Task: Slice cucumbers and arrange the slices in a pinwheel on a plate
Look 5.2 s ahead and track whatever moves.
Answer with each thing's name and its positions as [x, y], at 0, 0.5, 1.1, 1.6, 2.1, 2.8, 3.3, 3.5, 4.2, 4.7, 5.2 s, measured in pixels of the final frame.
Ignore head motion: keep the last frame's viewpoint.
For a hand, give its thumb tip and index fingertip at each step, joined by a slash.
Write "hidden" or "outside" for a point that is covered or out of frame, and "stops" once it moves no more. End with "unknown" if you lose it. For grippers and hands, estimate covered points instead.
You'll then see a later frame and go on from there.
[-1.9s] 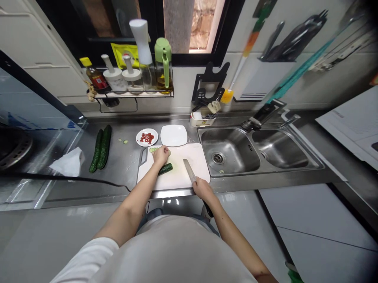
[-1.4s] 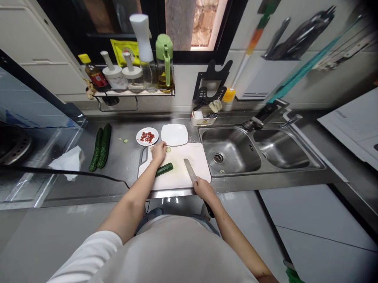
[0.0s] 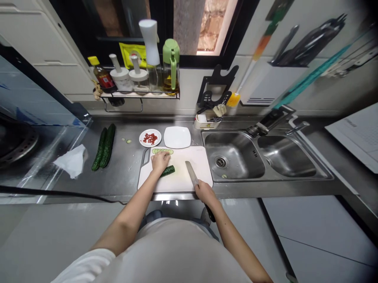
kitchen knife: [192, 174] [191, 172] [189, 170] [178, 166] [176, 166] [178, 173] [175, 169] [174, 167] [175, 170] [173, 166] [175, 171]
left hand: [169, 155]/[169, 154] [170, 168]/[170, 167] stops
right hand: [197, 184]/[196, 186] [197, 183]/[196, 185] [195, 181]/[194, 183] [182, 176]/[182, 177] [181, 177]/[180, 177] [184, 184]/[182, 185] [181, 179]/[179, 179] [180, 178]/[178, 177] [181, 181]/[179, 180] [178, 175]/[176, 174] [181, 182]/[180, 182]

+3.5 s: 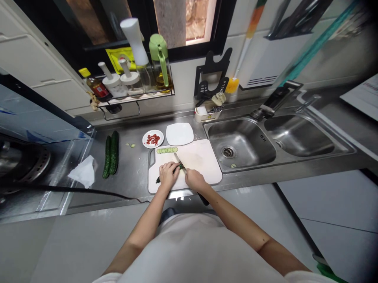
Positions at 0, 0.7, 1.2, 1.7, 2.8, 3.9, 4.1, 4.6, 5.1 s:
kitchen knife: [181, 164] [182, 167] [179, 164] [183, 168] [180, 165] [180, 165] [180, 164] [182, 167] [187, 175]
right hand: [188, 175]/[187, 174] [190, 177]/[188, 177] [186, 172]/[184, 171] [190, 178]/[189, 178] [186, 174]/[185, 173] [187, 175]/[185, 173] [186, 172]/[184, 171] [189, 178]/[187, 176] [194, 185]/[193, 185]

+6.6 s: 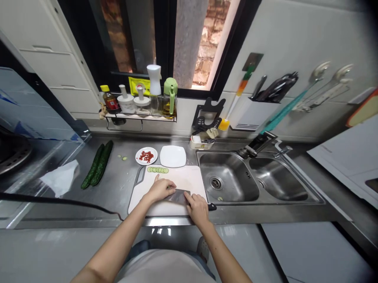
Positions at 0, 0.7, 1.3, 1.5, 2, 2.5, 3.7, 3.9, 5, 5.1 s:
kitchen knife: [179, 197] [177, 194] [184, 187] [188, 186] [190, 186] [188, 186] [188, 180] stops
partly cut cucumber: [157, 193] [157, 191] [157, 191] [157, 191] [157, 191] [157, 191] [157, 191] [156, 191] [127, 181] [127, 180]
round cucumber slice: [170, 185] [170, 185] [170, 188] [171, 187] [169, 172] stops
left hand: [175, 190]/[176, 189] [166, 177]/[169, 176] [171, 186]/[170, 183] [171, 186]/[171, 184] [169, 173]/[168, 172] [167, 169]/[167, 168] [159, 197]/[160, 186] [156, 196]/[159, 187] [132, 181]/[127, 177] [133, 179]/[126, 177]
right hand: [189, 204]/[184, 192] [192, 199]/[187, 190] [199, 198]/[195, 189] [200, 198]/[197, 190] [200, 198]/[197, 191] [198, 198]/[196, 192] [190, 193]/[190, 194] stops

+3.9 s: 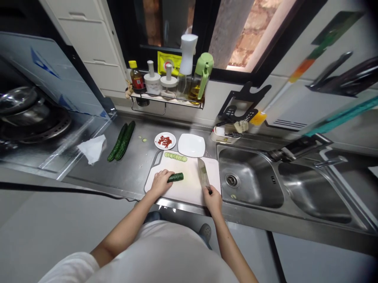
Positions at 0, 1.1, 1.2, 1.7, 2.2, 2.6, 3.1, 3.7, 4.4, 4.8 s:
kitchen knife: [204, 174] [205, 174] [206, 174] [205, 174] [205, 173] [205, 174] [204, 174] [192, 179] [186, 184] [186, 183]
partly cut cucumber: [172, 178] [146, 162] stops
round cucumber slice: [185, 159] [185, 159] [185, 159] [185, 159] [185, 159] [184, 159] [178, 167] [175, 172] stops
left hand: [171, 181]/[175, 174] [150, 163]/[145, 159] [151, 162]/[145, 158] [151, 160]/[145, 154] [182, 162]/[182, 159] [184, 161]/[183, 158] [176, 166]/[176, 164] [171, 170]/[171, 168] stops
right hand: [205, 187]/[204, 188] [206, 187]/[207, 189] [206, 188]/[207, 189] [206, 188]/[206, 188] [206, 188]/[206, 188] [206, 187]/[206, 188] [205, 188]/[206, 188] [199, 191]/[200, 192] [195, 194]/[196, 194] [195, 195]/[194, 193]

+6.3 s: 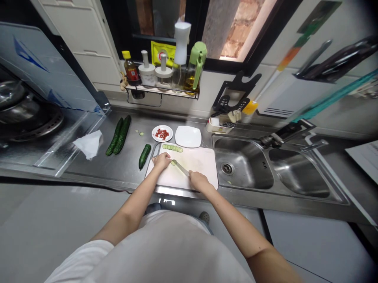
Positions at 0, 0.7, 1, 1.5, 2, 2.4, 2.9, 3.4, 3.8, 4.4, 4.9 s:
kitchen knife: [182, 169] [184, 167] [184, 168] [187, 173] [196, 169] stops
round cucumber slice: [174, 162] [174, 163] [174, 163] [174, 162] [174, 163] [174, 163] [166, 154] stops
left hand: [171, 159]/[169, 158] [171, 160]/[169, 158] [171, 159]/[169, 158] [171, 160]/[169, 159] [172, 160]/[171, 159] [172, 161]/[172, 161] [161, 153]/[163, 151] [163, 153]/[163, 151] [172, 151]/[172, 149] [179, 150]/[180, 148] [178, 150]/[180, 149]
right hand: [192, 177]/[190, 176] [194, 173]/[192, 173] [195, 174]/[192, 174] [197, 181]/[196, 181] [200, 178]/[199, 179] stops

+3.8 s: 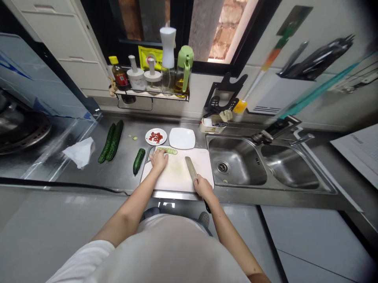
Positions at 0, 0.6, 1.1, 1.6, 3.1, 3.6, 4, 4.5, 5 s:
kitchen knife: [191, 169] [192, 169] [192, 169] [191, 169] [183, 178] [181, 175] stops
round cucumber slice: [175, 152] [176, 152] [175, 153] [172, 163] [170, 168] stops
left hand: [166, 154]/[166, 151] [174, 152]/[175, 150] [173, 152]/[175, 151] [171, 163]/[171, 161] [166, 166]/[166, 164] stops
right hand: [196, 179]/[195, 179] [196, 179]/[195, 180] [196, 179]/[196, 180] [196, 179]/[196, 180] [191, 187]/[191, 186] [190, 183]/[189, 182] stops

